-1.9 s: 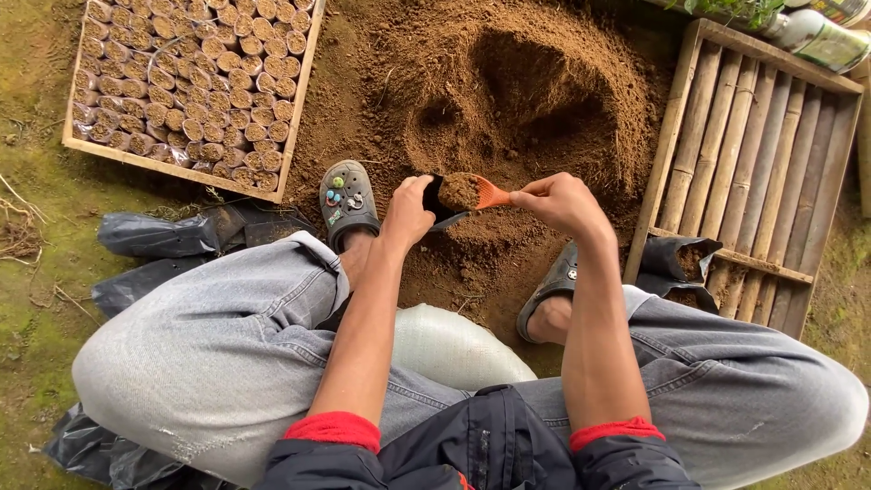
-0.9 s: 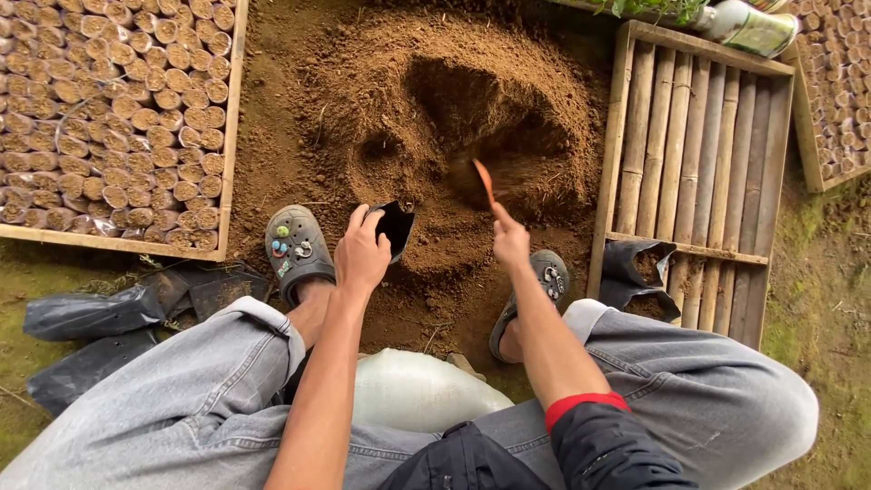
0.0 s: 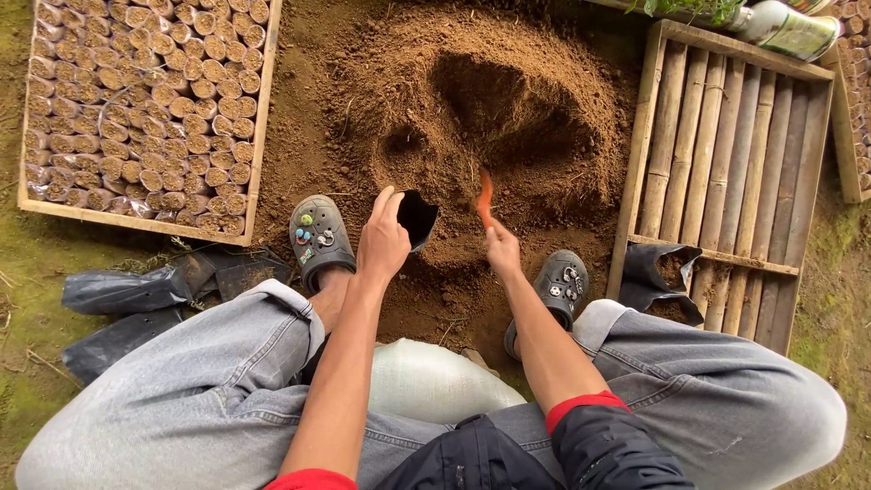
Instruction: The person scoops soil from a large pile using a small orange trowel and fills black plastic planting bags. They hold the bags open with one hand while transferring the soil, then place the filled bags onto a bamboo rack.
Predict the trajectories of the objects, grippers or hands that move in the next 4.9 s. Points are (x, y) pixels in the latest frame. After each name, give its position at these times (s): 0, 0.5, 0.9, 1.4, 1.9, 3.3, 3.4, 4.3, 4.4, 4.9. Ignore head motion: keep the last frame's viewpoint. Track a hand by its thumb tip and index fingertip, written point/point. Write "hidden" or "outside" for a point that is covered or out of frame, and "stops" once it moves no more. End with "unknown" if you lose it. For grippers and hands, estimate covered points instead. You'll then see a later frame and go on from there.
small orange trowel: (485, 200) (474, 195) (443, 221) (438, 204) (494, 151) (507, 210) (505, 210) (463, 216) (468, 207) (446, 201)
left hand: (394, 231)/(404, 199) (392, 232)/(400, 213) (397, 233)/(397, 199) (397, 233)/(397, 202) (406, 217)/(419, 208) (388, 188)/(381, 171) (392, 189)/(387, 174) (406, 255)/(409, 232) (407, 259)/(409, 233) (396, 245)/(396, 227)
right hand: (489, 228)/(486, 220) (497, 207)/(489, 212) (476, 227)/(465, 230) (488, 234)/(469, 210) (523, 203)/(514, 181) (521, 245)/(516, 245) (518, 247)/(515, 247) (475, 234)/(474, 232) (483, 225)/(483, 224) (471, 216)/(471, 209)

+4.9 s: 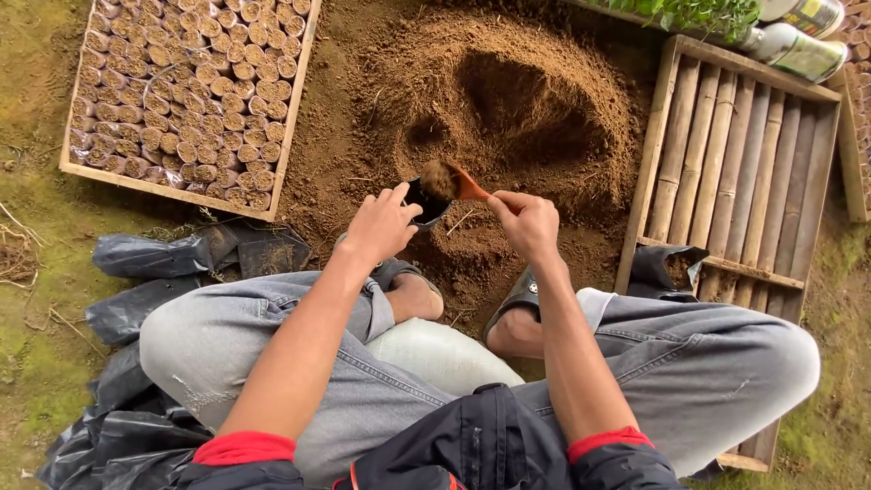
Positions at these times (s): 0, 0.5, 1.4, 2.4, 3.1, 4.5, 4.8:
small orange trowel: (467, 186) (521, 175) (481, 193) (472, 197) (452, 170) (527, 161) (487, 201)
black plastic planting bag: (429, 204) (416, 214) (419, 209) (437, 213) (438, 214) (454, 205) (452, 210)
left hand: (415, 228)/(416, 211) (411, 226)/(414, 213) (398, 228)/(412, 200) (424, 218)/(424, 187) (420, 217)/(411, 231) (454, 213)/(455, 217) (438, 212)/(432, 220)
right hand: (490, 202)/(491, 197) (528, 210)/(528, 203) (498, 216)/(496, 214) (503, 212)/(503, 207) (464, 212)/(463, 216) (544, 193)/(541, 189) (502, 221)/(499, 217)

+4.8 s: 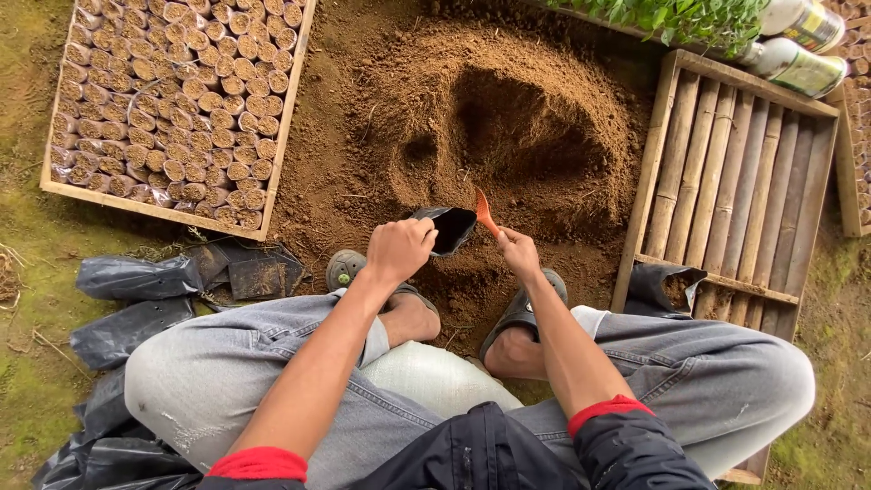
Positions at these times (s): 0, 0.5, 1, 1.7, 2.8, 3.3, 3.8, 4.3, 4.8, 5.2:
small orange trowel: (483, 214) (488, 209) (515, 190) (486, 214) (530, 179) (484, 211) (485, 201) (468, 210) (519, 184) (506, 195)
left hand: (433, 231)/(427, 238) (423, 233)/(416, 240) (420, 234)/(418, 227) (424, 239)/(422, 234) (423, 242)/(421, 230) (430, 238)/(426, 218) (425, 243)/(426, 221) (422, 241)/(421, 216) (422, 244)/(416, 255) (423, 245)/(410, 258)
right hand: (498, 235)/(495, 230) (511, 217)/(506, 225) (532, 222)/(527, 217) (503, 235)/(500, 233) (528, 224)/(529, 206) (494, 237)/(490, 231) (507, 218)/(503, 217) (500, 229)/(501, 220) (521, 227)/(520, 210) (521, 226)/(516, 219)

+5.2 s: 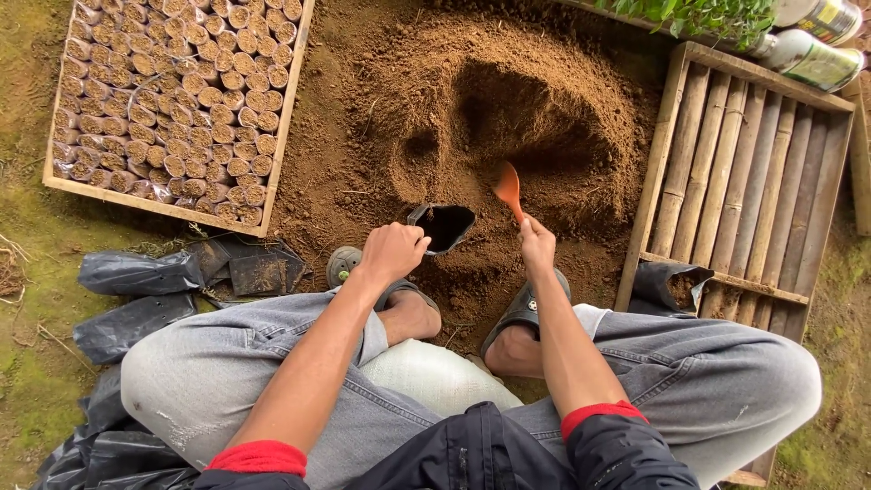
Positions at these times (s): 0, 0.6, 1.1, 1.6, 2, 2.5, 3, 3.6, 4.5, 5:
small orange trowel: (510, 191) (485, 203) (464, 209) (513, 180) (497, 199) (478, 200) (480, 202) (510, 180) (479, 203) (516, 186)
left hand: (425, 241)/(412, 254) (426, 239)/(413, 251) (420, 240)/(416, 235) (423, 240)/(423, 237) (422, 240)/(421, 241) (432, 238)/(431, 227) (428, 205)/(424, 187) (403, 196)/(379, 179) (402, 203)/(404, 199) (408, 198)/(406, 210)
right hand: (525, 222)/(520, 215) (508, 217)/(504, 223) (508, 229)/(502, 218) (502, 227)/(508, 208) (513, 226)/(508, 222) (505, 220)/(495, 221) (511, 213)/(509, 225) (529, 206)/(524, 206) (511, 214)/(501, 213) (524, 219)/(521, 212)

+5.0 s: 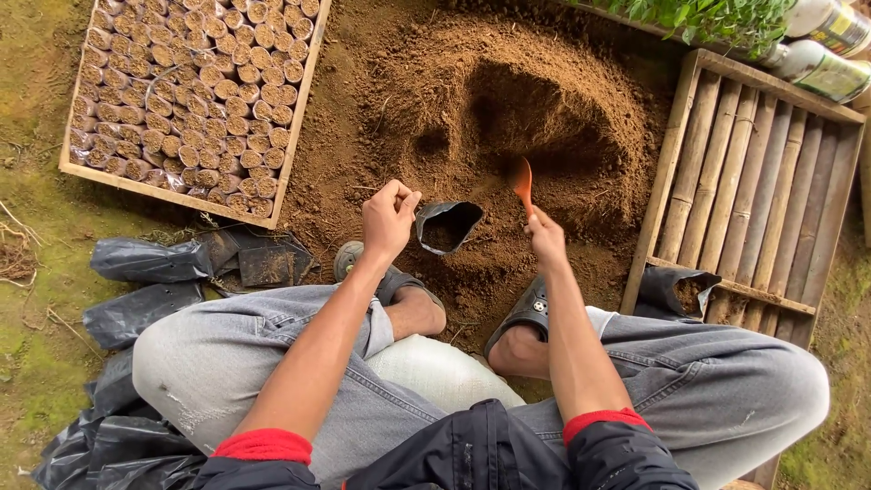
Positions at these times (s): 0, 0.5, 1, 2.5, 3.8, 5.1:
small orange trowel: (524, 185) (478, 201) (497, 200) (540, 170) (492, 193) (549, 75)
left hand: (416, 192)/(414, 204) (392, 176)/(437, 185) (437, 207)/(429, 199) (426, 214)/(419, 207) (423, 224)/(410, 238) (557, 94)/(572, 119)
right hand: (531, 218)/(527, 211) (500, 221)/(485, 217) (531, 212)/(523, 221) (554, 199)/(547, 193) (523, 210)/(512, 213) (565, 142)/(563, 105)

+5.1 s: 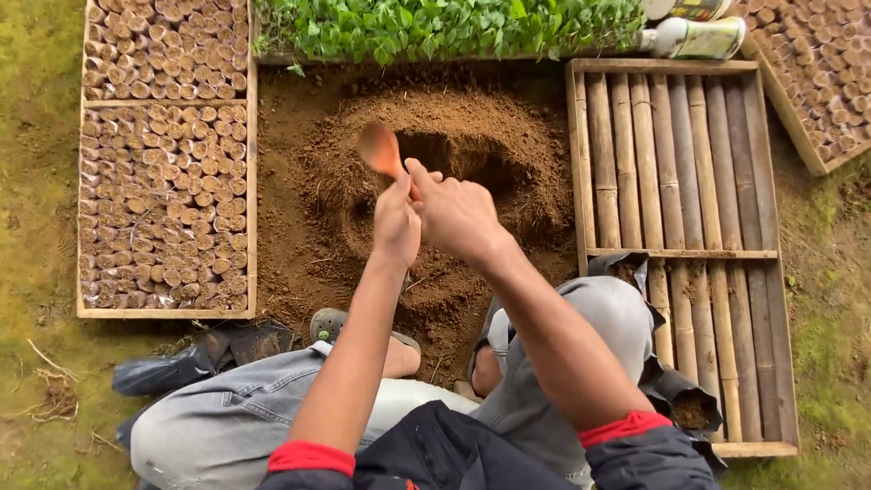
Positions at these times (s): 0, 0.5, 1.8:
small orange trowel: (388, 157) (405, 123) (360, 206)
left hand: (402, 166)/(425, 179) (402, 155)/(405, 164) (350, 236)/(354, 245)
right hand: (415, 203)/(407, 174) (403, 218)/(400, 183) (383, 208)/(383, 175)

